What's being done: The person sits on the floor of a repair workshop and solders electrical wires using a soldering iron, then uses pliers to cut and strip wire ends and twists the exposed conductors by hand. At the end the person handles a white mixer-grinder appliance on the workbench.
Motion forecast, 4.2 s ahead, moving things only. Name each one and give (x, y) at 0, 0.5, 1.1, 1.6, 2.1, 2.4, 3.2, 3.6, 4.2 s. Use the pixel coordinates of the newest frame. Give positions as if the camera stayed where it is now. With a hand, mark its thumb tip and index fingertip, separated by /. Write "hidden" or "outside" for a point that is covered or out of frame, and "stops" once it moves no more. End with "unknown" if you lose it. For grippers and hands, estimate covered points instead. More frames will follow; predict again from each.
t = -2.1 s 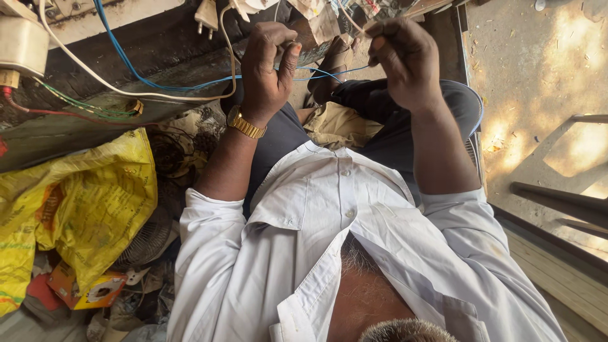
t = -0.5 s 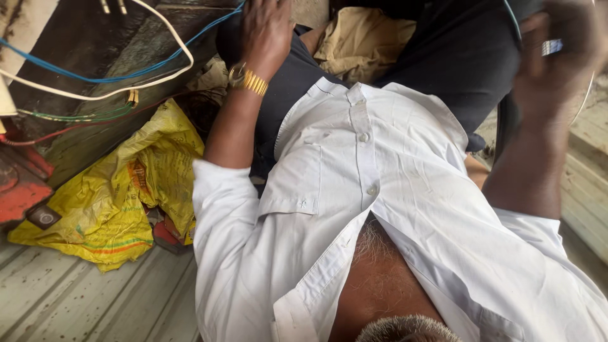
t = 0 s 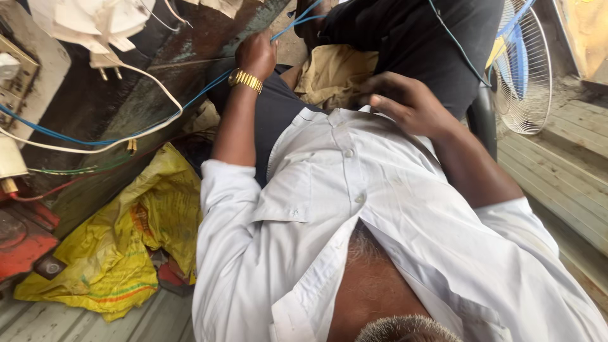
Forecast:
blue test lead wire with yellow joint: (283, 30) (357, 61) (335, 34) (322, 10) (280, 37) (260, 30) (221, 58) (303, 50) (183, 41)
blue test lead wire with red joint: (456, 43) (402, 3) outside outside outside outside outside (333, 2) outside
left hand: (282, 34)/(274, 36) (329, 94)/(325, 80) (272, 79)/(270, 73) (240, 60)/(242, 63) (225, 61)/(228, 57) (283, 77)/(274, 64) (268, 55)/(285, 46) (323, 64)/(317, 48) (198, 18)/(180, 17)
right hand: (373, 100)/(368, 89) outside outside outside outside outside (331, 96)/(316, 80) (330, 34)/(316, 19) (345, 27)/(336, 25)

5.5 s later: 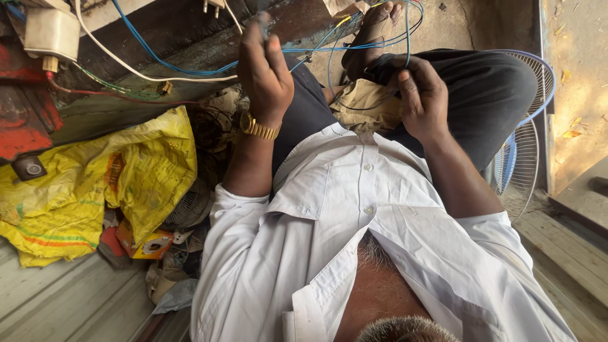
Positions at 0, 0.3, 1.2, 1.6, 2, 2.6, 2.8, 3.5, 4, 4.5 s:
blue test lead wire with yellow joint: (264, 28) (306, 42) (254, 35) (195, 25) (132, 16) (310, 41) (310, 40) (280, 10) (345, 64) (361, 59)
blue test lead wire with red joint: (409, 48) (384, 36) (401, 25) (392, 41) (386, 52) (380, 51) (376, 49) (384, 56) (384, 59) (392, 51)
left hand: (274, 37)/(265, 13) (305, 51)/(304, 29) (256, 41)/(244, 26) unknown
right hand: (401, 71)/(394, 61) (405, 60)/(404, 43) (421, 51)/(419, 34) (411, 63)/(411, 50) (401, 71)/(402, 57) (398, 75)/(399, 58) (394, 74)/(393, 59) (405, 77)/(404, 64) (366, 81)/(370, 81) (358, 89)/(374, 83)

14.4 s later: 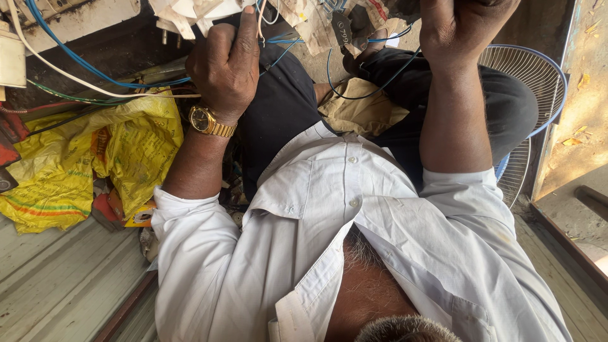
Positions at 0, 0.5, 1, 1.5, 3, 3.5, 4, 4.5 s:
blue test lead wire with yellow joint: (258, 10) (258, 9) (258, 10) (267, 8) outside outside outside outside
blue test lead wire with red joint: hidden hidden (415, 62) (414, 64) outside outside outside outside
left hand: (255, 29)/(248, 7) (256, 26)/(248, 7) (253, 28)/(249, 6) (252, 28)/(253, 4) (261, 25)/(265, 2) (260, 26)/(262, 2) (261, 23)/outside (267, 25)/outside

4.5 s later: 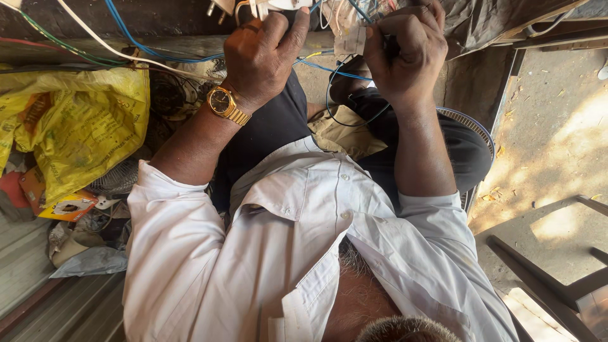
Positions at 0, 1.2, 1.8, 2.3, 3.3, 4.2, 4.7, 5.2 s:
blue test lead wire with yellow joint: (313, 8) (303, 7) (307, 6) (312, 4) (311, 2) outside outside outside
blue test lead wire with red joint: (363, 14) (426, 84) (425, 88) (461, 6) (476, 6) outside outside outside
left hand: (289, 33)/(305, 8) (277, 28)/(291, 9) (284, 27)/(295, 8) (286, 26)/(301, 8) (282, 25)/(300, 4) (299, 22)/(309, 1) (304, 19)/outside (299, 24)/(309, 2)
right hand: (372, 24)/(381, 34) (463, 21)/(460, 33) (464, 15)/(461, 27) (467, 13)/(466, 24) (484, 15)/(477, 14) outside/(486, 8) outside/(488, 8) (496, 5)/(490, 10)

